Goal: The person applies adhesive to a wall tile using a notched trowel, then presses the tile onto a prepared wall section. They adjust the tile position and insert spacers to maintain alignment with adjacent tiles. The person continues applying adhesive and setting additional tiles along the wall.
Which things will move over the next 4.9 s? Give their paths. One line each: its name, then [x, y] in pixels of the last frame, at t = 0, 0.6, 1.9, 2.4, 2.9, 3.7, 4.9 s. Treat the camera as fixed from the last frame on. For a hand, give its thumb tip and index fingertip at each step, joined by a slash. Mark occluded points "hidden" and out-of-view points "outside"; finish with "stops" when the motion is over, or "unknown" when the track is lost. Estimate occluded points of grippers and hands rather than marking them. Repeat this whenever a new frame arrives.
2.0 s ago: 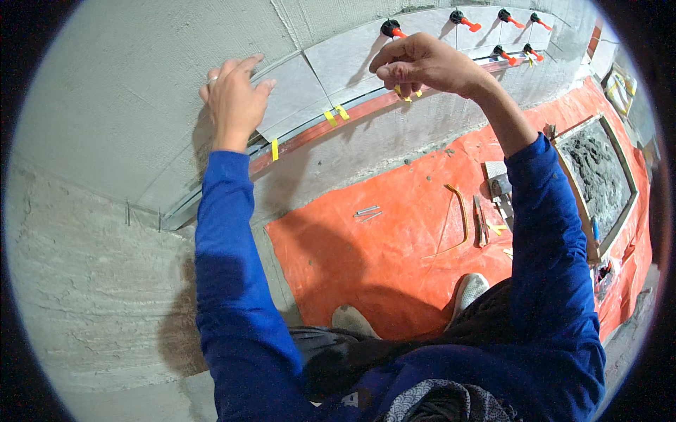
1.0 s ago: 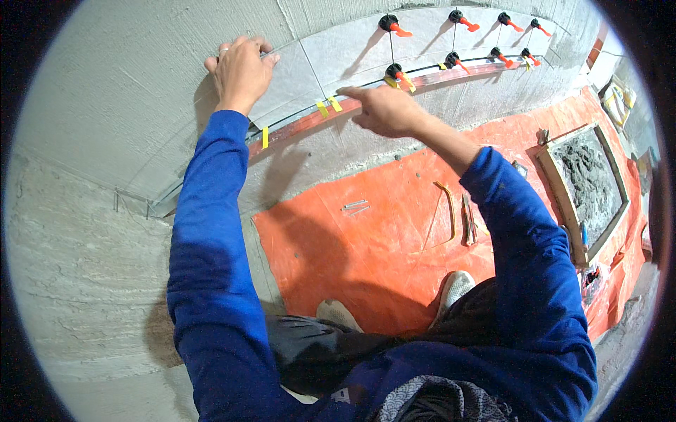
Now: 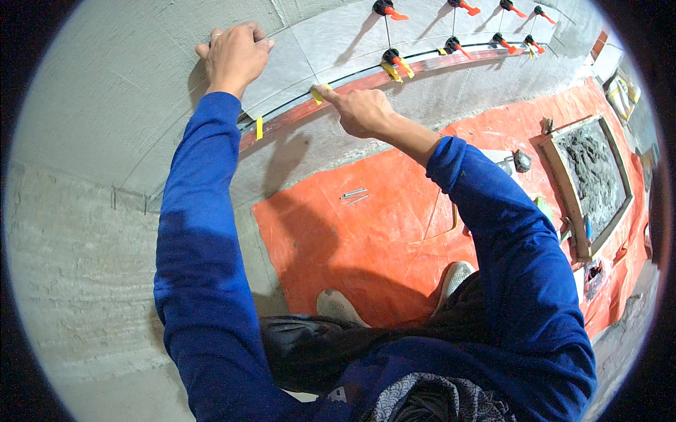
light grey wall tile: [280, 74] [268, 74] [272, 75] [268, 72] stops
left hand: [269, 43]/[258, 40] [233, 107]/[227, 108] [247, 96]/[243, 98] [242, 98]/[239, 100] [242, 99]/[237, 100] [225, 122]/[217, 118] [233, 128]/[229, 124]
right hand: [349, 112]/[320, 88] [331, 51]/[324, 35] [291, 26]/[290, 21] [305, 22]/[291, 11] [302, 26]/[288, 21] [443, 364]/[498, 323] [436, 250]/[434, 199]

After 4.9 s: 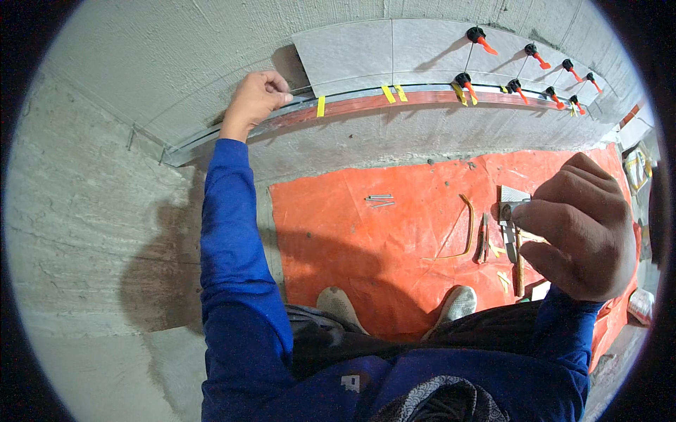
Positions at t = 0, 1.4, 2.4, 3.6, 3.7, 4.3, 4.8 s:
light grey wall tile: [344, 56] [344, 56] [342, 55] [343, 55] [343, 55] [339, 53] [311, 60]
left hand: [289, 99]/[286, 94] [307, 96]/[306, 96] [310, 93]/[310, 93] [307, 89]/[314, 96] [308, 90]/[314, 96] [311, 90]/[314, 98] [290, 91]/[288, 92]
right hand: [520, 261]/[530, 219] [473, 79]/[471, 68] [385, 20]/[385, 16] [386, 16]/[385, 16] [386, 17]/[384, 16] [421, 33]/[426, 27] [521, 245]/[521, 243]

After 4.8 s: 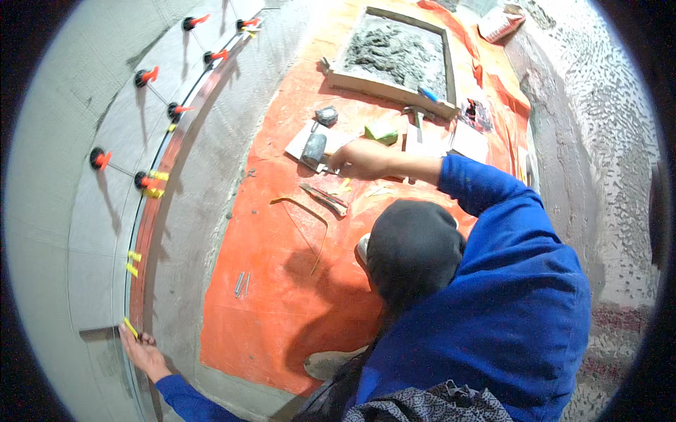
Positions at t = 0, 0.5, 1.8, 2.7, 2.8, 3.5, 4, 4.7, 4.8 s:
blue-handled pointed trowel: [421, 90] [422, 91] [395, 39] [426, 77] [427, 62] [432, 84] [421, 79] [371, 4] outside
light grey wall tile: [99, 292] [88, 308] [95, 318] [94, 305] [92, 310] [90, 310] [88, 313] [103, 284] [105, 274]
left hand: [119, 325]/[121, 322] [115, 336]/[119, 333] [119, 341]/[125, 340] [120, 333]/[122, 330] [119, 338]/[122, 335] [122, 342]/[122, 338] [120, 343]/[123, 338] [131, 327]/[127, 322] [130, 319]/[128, 316]
right hand: [341, 173]/[340, 170] [425, 93]/[430, 102] [408, 51]/[406, 53] [432, 87]/[432, 72] [434, 87]/[434, 73] [443, 80]/[445, 85] [435, 75]/[437, 79] [423, 37]/[413, 28] [398, 23]/[385, 11]

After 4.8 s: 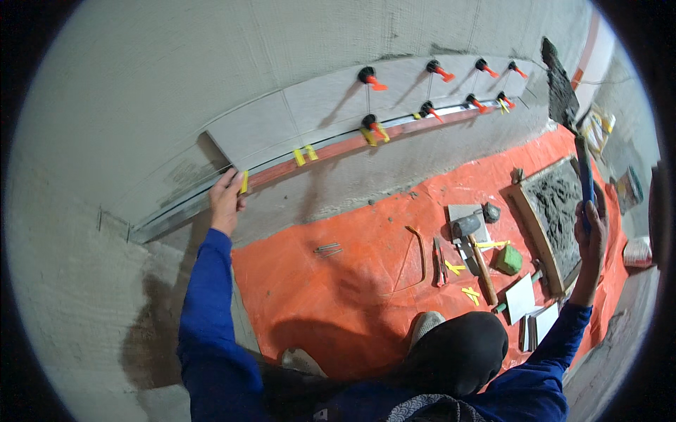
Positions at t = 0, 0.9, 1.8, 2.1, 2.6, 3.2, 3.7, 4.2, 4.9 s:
blue-handled pointed trowel: [579, 139] [313, 73] [343, 71] [341, 72] [338, 73] [323, 77] [319, 70] [330, 71] [330, 53]
light grey wall tile: [254, 130] [272, 124] stops
left hand: [239, 174]/[236, 170] [251, 168]/[252, 165] stops
right hand: [588, 202]/[588, 185] [400, 98]/[371, 71] [429, 96]/[401, 75] [427, 100]/[398, 77] [427, 101]/[399, 79] [420, 102]/[376, 84] [416, 95]/[375, 77] [430, 101]/[394, 78] [430, 68]/[392, 39]

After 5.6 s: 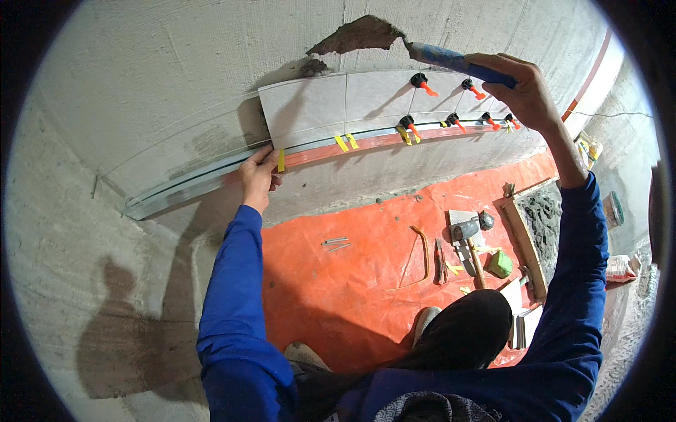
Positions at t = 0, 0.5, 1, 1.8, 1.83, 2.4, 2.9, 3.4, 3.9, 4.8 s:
blue-handled pointed trowel: [410, 49] [408, 56] [406, 60] [403, 60] [402, 58] [407, 54] [402, 71] [376, 88] [357, 108] [392, 38]
left hand: [278, 150]/[274, 149] [278, 150]/[274, 147] [277, 150]/[275, 147] [278, 150]/[275, 147] [278, 151]/[275, 147] [270, 148]/[271, 149] [261, 118]/[257, 119] [260, 113]/[260, 114] [265, 116]/[261, 112] [270, 109]/[267, 104]
right hand: [483, 86]/[466, 59] [485, 86]/[465, 59] [486, 86]/[463, 60] [484, 84]/[462, 60] [484, 84]/[462, 60] [483, 90]/[466, 62] [461, 120]/[457, 91] [416, 153]/[419, 126] [404, 169]/[404, 149] [478, 45]/[455, 20]

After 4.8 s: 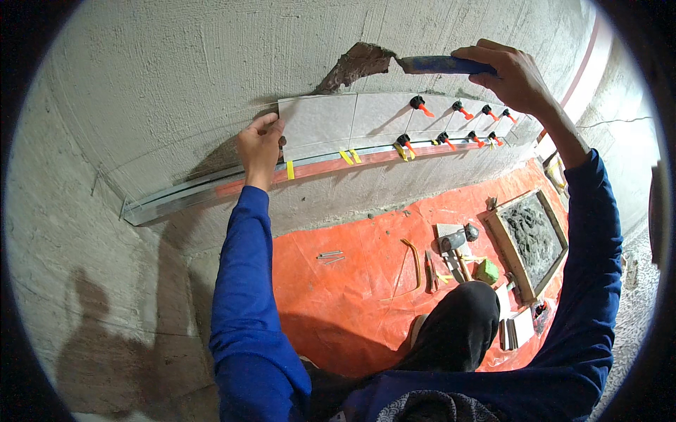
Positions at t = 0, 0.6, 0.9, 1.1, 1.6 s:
blue-handled pointed trowel: [401, 64] [407, 51] [391, 57] [392, 58] [400, 48]
right hand: [473, 73]/[456, 51] [474, 51]/[455, 33] [458, 54]/[439, 37] [458, 53]/[439, 39] [468, 48]/[447, 31]

